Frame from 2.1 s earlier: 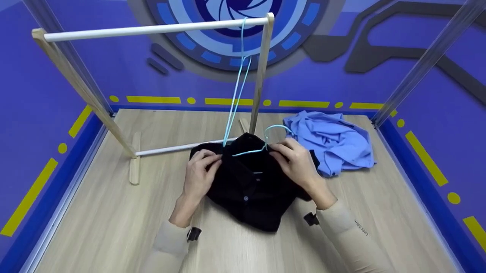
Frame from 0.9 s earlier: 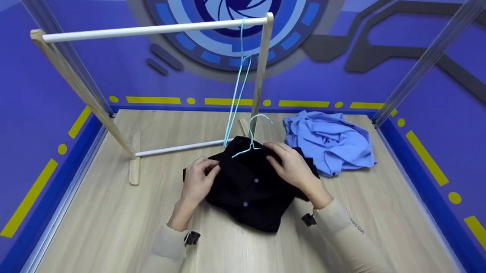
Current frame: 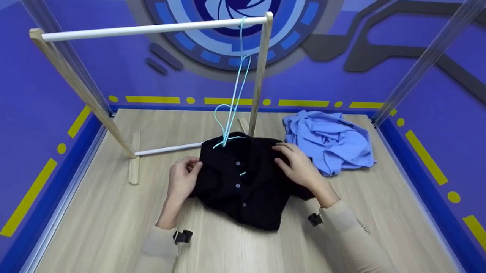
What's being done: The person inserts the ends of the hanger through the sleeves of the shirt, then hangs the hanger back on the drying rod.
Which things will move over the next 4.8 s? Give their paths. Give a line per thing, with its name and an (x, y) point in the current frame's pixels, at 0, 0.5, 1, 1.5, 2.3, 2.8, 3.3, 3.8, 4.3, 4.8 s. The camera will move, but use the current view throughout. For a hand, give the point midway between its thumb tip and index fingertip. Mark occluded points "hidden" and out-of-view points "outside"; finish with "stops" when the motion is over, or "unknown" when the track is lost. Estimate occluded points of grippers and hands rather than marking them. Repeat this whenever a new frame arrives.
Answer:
black button-up shirt: (243, 183) (236, 177) (230, 170) (227, 168) (218, 160) (211, 152) (203, 148) (198, 143) (193, 140) (191, 139)
turquoise wire hanger: (226, 139) (212, 133) (200, 126) (193, 123) (181, 116) (174, 107) (169, 101) (162, 92) (158, 83) (157, 77)
left hand: (204, 165) (192, 163) (182, 159) (175, 158) (164, 155) (160, 150) (154, 144) (147, 137) (142, 129) (140, 124)
right hand: (277, 155) (280, 163) (281, 166) (288, 175) (287, 178) (275, 179) (265, 182) (261, 183) (259, 186) (257, 189)

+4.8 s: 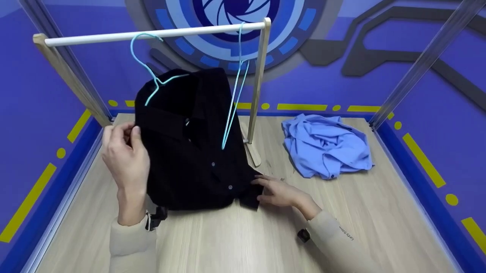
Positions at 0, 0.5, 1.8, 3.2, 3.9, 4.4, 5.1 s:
turquoise wire hanger: (157, 82) (151, 74) stops
light blue collared shirt: (327, 145) (327, 145) (327, 145) (327, 144) (326, 146) (323, 150) (316, 157)
left hand: (140, 129) (135, 121) (138, 120) (150, 126) (175, 141) (192, 149) (223, 161)
right hand: (257, 193) (258, 194) (295, 163) (313, 159) (311, 163) (308, 170) (302, 181)

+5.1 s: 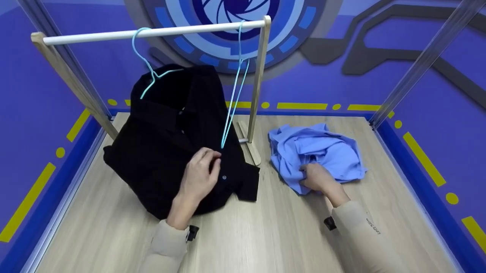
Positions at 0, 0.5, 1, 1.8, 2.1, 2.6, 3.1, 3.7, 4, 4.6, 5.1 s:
light blue collared shirt: (316, 156) (314, 158) (314, 159) (312, 160) (312, 159) (310, 162) (307, 166) (302, 172) (301, 175) (300, 180) (299, 181)
left hand: (223, 160) (233, 164) (234, 167) (235, 170) (235, 171) (245, 178) (260, 188) (264, 189) (264, 184) (265, 174) (264, 167)
right hand: (302, 180) (301, 183) (302, 164) (321, 145) (319, 148) (316, 157) (315, 163) (308, 168) (306, 172) (303, 179) (302, 181)

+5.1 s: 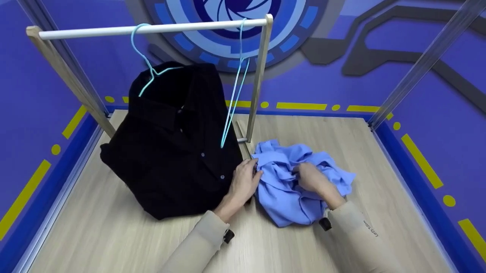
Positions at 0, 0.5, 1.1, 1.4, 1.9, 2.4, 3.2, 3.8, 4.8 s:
light blue collared shirt: (298, 182) (296, 183) (293, 182) (291, 182) (288, 183) stops
left hand: (263, 167) (260, 172) (252, 165) (247, 162) (241, 160) (252, 163) (253, 164) (247, 159) (245, 156)
right hand: (301, 181) (301, 174) (314, 162) (319, 162) (322, 162) (315, 157) (304, 157) (300, 158) (279, 168)

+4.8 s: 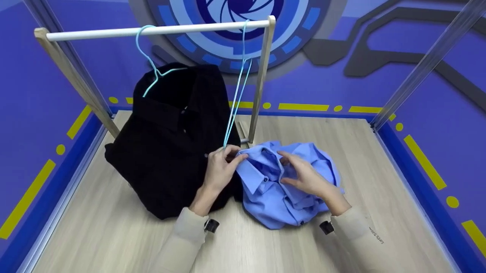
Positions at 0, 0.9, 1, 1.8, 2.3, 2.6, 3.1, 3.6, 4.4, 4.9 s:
left hand: (248, 156) (246, 154) (245, 154) (256, 173) (257, 171) (251, 163) (244, 158) (241, 155) (235, 148) (233, 147)
right hand: (282, 169) (298, 156) (299, 155) (319, 143) (324, 142) (325, 142) (320, 145) (311, 147) (308, 160) (313, 161)

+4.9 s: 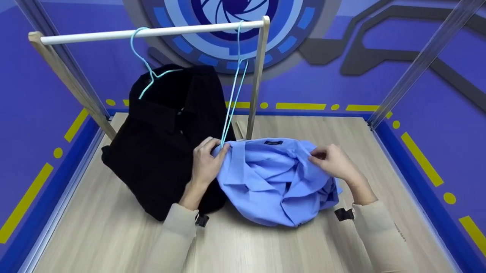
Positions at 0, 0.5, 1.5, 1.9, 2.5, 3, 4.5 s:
turquoise wire hanger: (239, 63) (239, 63) (239, 62) (239, 62) (242, 66) (233, 60) (210, 65)
left hand: (230, 147) (225, 145) (231, 126) (228, 123) (222, 120) (215, 118) (194, 132)

